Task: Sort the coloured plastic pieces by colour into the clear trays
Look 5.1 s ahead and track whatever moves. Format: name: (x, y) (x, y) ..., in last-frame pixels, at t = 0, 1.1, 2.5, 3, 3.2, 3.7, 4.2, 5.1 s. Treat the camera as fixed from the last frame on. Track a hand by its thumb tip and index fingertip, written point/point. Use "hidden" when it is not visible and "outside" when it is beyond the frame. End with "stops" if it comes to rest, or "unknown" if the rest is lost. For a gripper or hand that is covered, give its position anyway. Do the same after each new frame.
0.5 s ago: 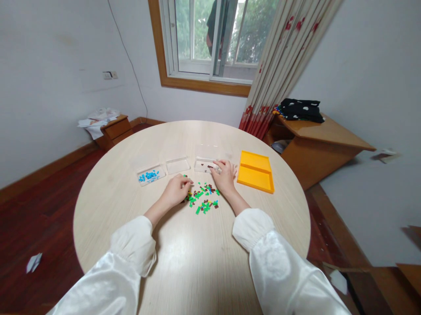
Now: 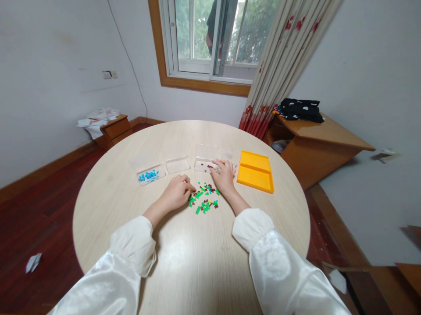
small brown plastic piece: (195, 192) (194, 193) (191, 180) (204, 172) (212, 166) (206, 167) (206, 167) hidden
small brown plastic piece: hidden hidden hidden hidden hidden (195, 194) (195, 194) (193, 179)
left hand: (188, 190)/(197, 192) (191, 192)/(195, 194) (195, 177)/(193, 182) (193, 174)/(190, 182) (192, 175)/(190, 183) (193, 187)/(196, 189) (193, 193)/(196, 196) (191, 179)/(193, 181)
right hand: (212, 168)/(211, 163) (211, 169)/(211, 163) (192, 180)/(192, 181) (204, 172)/(201, 171) (213, 167)/(210, 164) (213, 167)/(211, 160) (212, 167)/(209, 161) (193, 181)/(191, 180)

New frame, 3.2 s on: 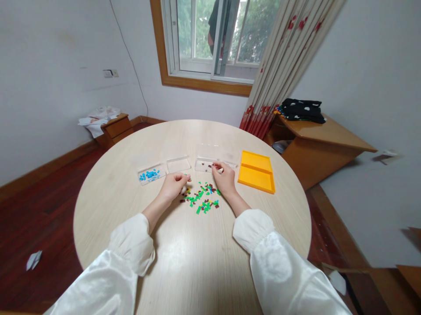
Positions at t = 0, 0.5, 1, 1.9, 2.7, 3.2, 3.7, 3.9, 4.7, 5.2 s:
small brown plastic piece: hidden (196, 194) (196, 193) (193, 179) (212, 167) hidden hidden hidden hidden hidden
small brown plastic piece: hidden hidden hidden hidden hidden (178, 187) (178, 185) (179, 179) (190, 177) (207, 166)
left hand: (193, 175)/(190, 183) (193, 187)/(196, 188) (193, 193)/(196, 195) (191, 179)/(193, 181) (182, 179)/(185, 181) (173, 187)/(178, 188) (173, 185)/(178, 188) (177, 180)/(179, 183) (185, 178)/(188, 178) (182, 173)/(181, 176)
right hand: (213, 166)/(211, 164) (214, 167)/(211, 160) (212, 167)/(210, 161) (193, 180)/(192, 180) (217, 163)/(216, 164) (216, 163)/(215, 164) (213, 165)/(210, 166) (203, 171)/(200, 171) (192, 179)/(190, 179) (207, 166)/(207, 169)

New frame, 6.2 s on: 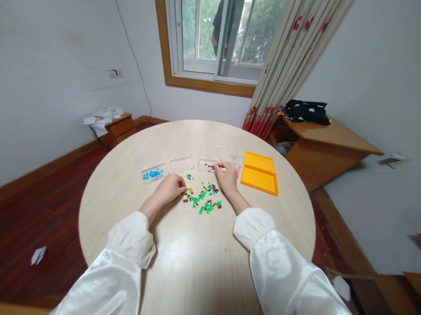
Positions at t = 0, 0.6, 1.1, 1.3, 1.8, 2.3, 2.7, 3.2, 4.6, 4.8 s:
small brown plastic piece: (186, 188) (191, 177) (193, 177) (194, 177) (210, 165) (213, 167) hidden hidden hidden hidden
thin brown plastic piece: hidden hidden hidden hidden hidden (181, 187) (182, 187) (186, 182) (213, 167) (213, 167)
left hand: (186, 188)/(185, 190) (190, 178)/(190, 179) (194, 178)/(191, 178) (196, 177)/(192, 179) (186, 175)/(185, 176) (179, 180)/(182, 181) (178, 186)/(183, 188) (183, 182)/(185, 184) (185, 181)/(191, 178) (187, 181)/(190, 180)
right hand: (216, 163)/(215, 168) (199, 176)/(197, 178) (193, 182)/(192, 179) (194, 180)/(192, 180) (212, 167)/(208, 167) (218, 165)/(214, 163) (217, 165)/(213, 163) (211, 169)/(206, 167) (216, 163)/(215, 167) (216, 163)/(215, 166)

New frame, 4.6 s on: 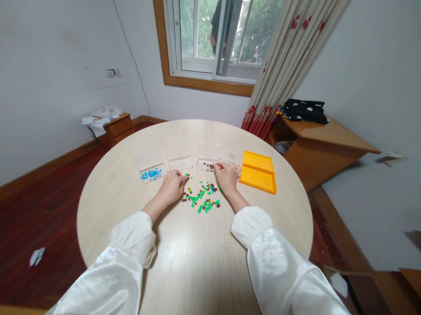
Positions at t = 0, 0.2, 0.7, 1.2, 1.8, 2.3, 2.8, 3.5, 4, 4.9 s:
small brown plastic piece: (187, 178) (187, 178) (187, 179) (186, 177) (193, 179) (199, 174) (212, 167) hidden hidden hidden
left hand: (183, 181)/(189, 178) (185, 180)/(189, 180) (185, 181)/(188, 180) (185, 178)/(187, 180) (195, 179)/(194, 181) (190, 176)/(191, 178) (183, 177)/(188, 173) (188, 180)/(190, 178) (187, 176)/(189, 177) (194, 177)/(193, 179)
right hand: (215, 162)/(214, 166) (215, 162)/(214, 166) (214, 163)/(213, 166) (206, 168)/(204, 169) (193, 180)/(192, 180) (200, 173)/(200, 174) (217, 163)/(217, 163) (215, 164)/(215, 162) (207, 169)/(203, 170) (196, 177)/(193, 178)

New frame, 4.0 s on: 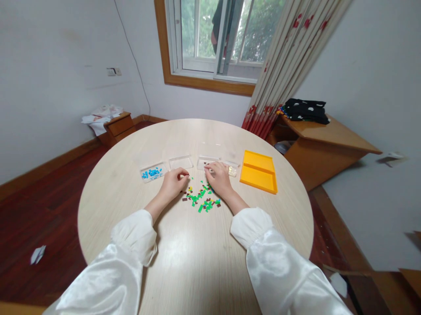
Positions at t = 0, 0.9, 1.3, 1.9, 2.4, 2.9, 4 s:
small brown plastic piece: (189, 175) (195, 176) (211, 165) (211, 166) hidden hidden hidden
small brown plastic piece: hidden hidden (191, 188) (191, 188) (191, 188) (190, 188) (191, 179)
left hand: (187, 176)/(189, 176) (194, 177)/(193, 178) (186, 182)/(188, 184) (186, 180)/(183, 187) (187, 188)/(191, 191) (187, 188)/(190, 190) (191, 179)/(189, 179)
right hand: (207, 169)/(203, 170) (196, 177)/(193, 178) (214, 165)/(212, 166) (215, 164)/(214, 167) (214, 165)/(213, 168) (214, 165)/(212, 168) (192, 182)/(191, 181)

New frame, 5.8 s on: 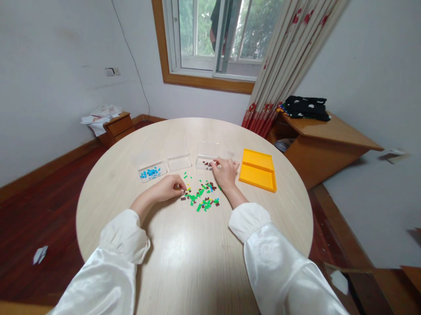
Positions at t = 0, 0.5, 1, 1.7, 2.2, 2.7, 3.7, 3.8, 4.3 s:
small brown plastic piece: (184, 191) (184, 181) (186, 177) (189, 179) (210, 164) hidden hidden hidden hidden
small brown plastic piece: hidden hidden hidden hidden (178, 191) (178, 191) (183, 177) stops
left hand: (183, 192)/(186, 193) (185, 181)/(184, 182) (186, 180)/(185, 180) (187, 182)/(188, 183) (178, 178)/(177, 184) (178, 191)/(180, 192) (183, 177)/(184, 180) (184, 177)/(185, 180) (186, 176)/(184, 176)
right hand: (213, 161)/(212, 162) (197, 171)/(197, 173) (187, 181)/(187, 180) (190, 181)/(189, 182) (213, 161)/(212, 164) (213, 162)/(211, 164) (190, 177)/(188, 177) stops

